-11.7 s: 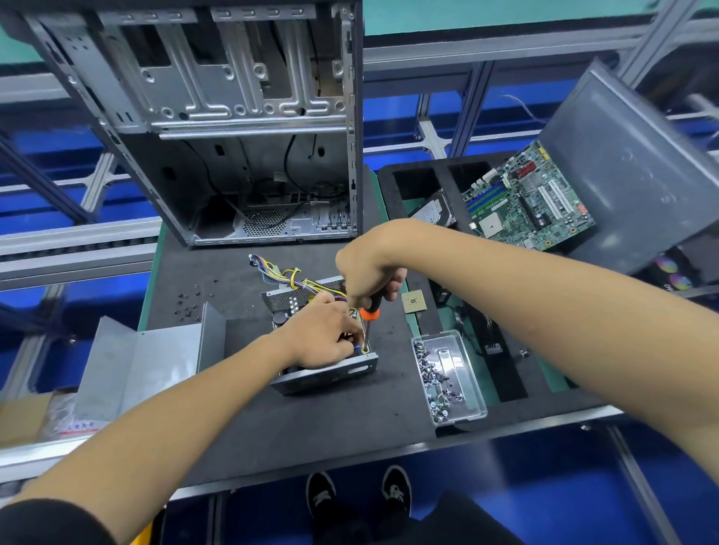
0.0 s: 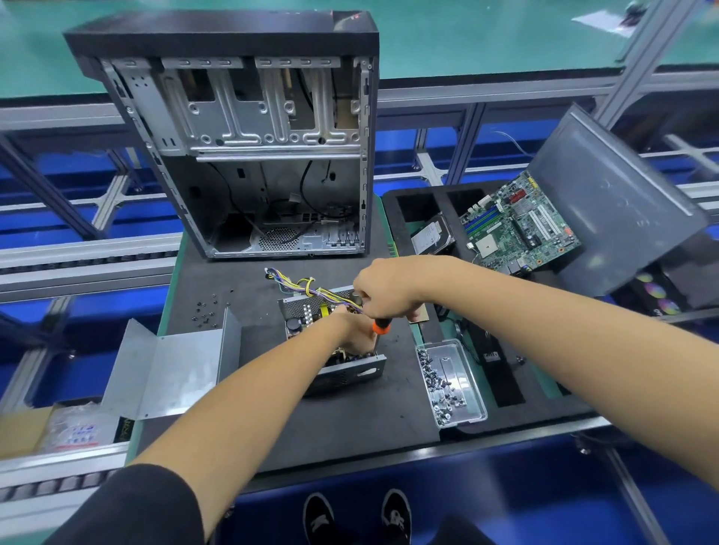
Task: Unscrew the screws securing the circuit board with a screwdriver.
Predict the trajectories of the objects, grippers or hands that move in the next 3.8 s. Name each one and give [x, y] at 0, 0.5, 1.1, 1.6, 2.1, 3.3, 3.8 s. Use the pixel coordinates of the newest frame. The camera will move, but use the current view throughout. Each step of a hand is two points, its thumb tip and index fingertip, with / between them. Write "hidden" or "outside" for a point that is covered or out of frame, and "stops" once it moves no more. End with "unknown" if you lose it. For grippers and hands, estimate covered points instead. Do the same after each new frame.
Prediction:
orange and black screwdriver: hidden [387, 323] [396, 325] [401, 297] [382, 257] [256, 255] [263, 251]

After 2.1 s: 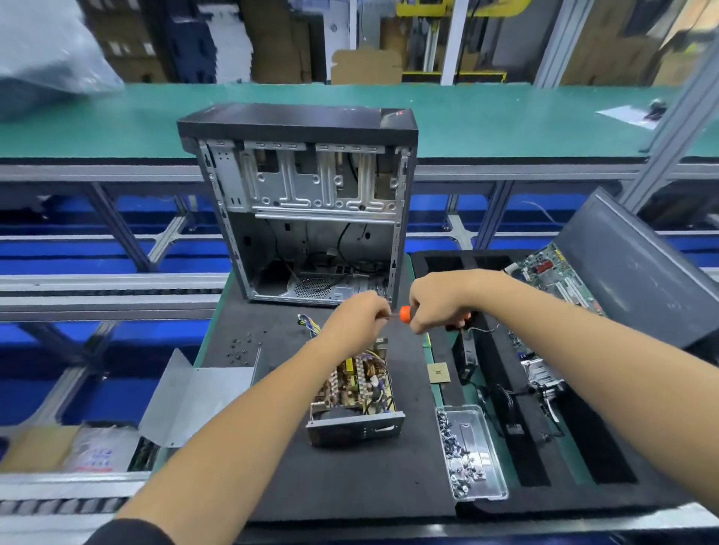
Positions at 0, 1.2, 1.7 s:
orange and black screwdriver: [407, 315] [292, 301] [299, 298]
left hand: [382, 314]/[386, 317] [234, 331]/[241, 331] [229, 318]/[242, 318]
right hand: [420, 325]/[432, 319] [299, 310]/[306, 303] [308, 308]/[316, 300]

